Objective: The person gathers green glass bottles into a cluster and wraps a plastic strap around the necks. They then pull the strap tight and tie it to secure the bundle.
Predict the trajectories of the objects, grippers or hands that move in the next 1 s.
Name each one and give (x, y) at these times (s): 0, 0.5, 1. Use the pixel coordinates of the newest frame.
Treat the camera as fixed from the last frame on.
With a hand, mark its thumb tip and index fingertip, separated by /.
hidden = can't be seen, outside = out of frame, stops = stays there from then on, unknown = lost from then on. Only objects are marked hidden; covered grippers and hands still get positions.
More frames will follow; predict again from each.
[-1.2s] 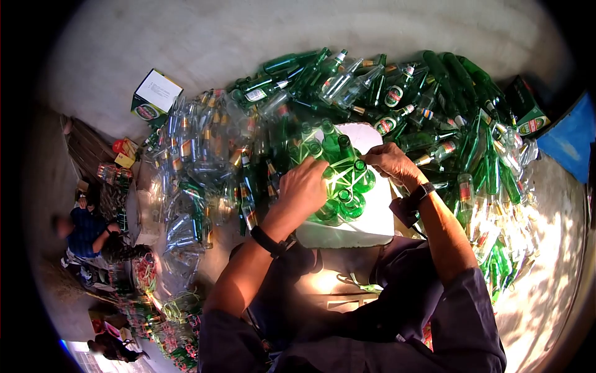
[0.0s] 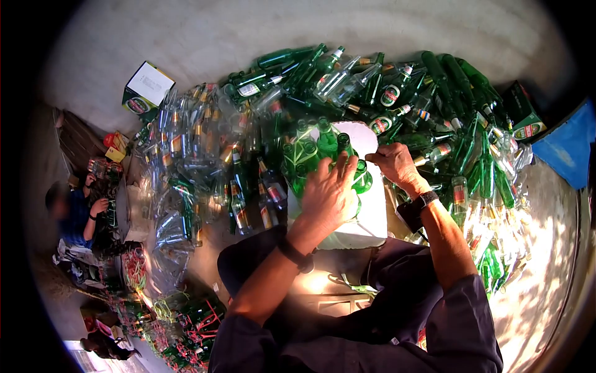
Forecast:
right hand: (371, 158)/(369, 156) (372, 157)/(377, 160) (377, 140)/(381, 139)

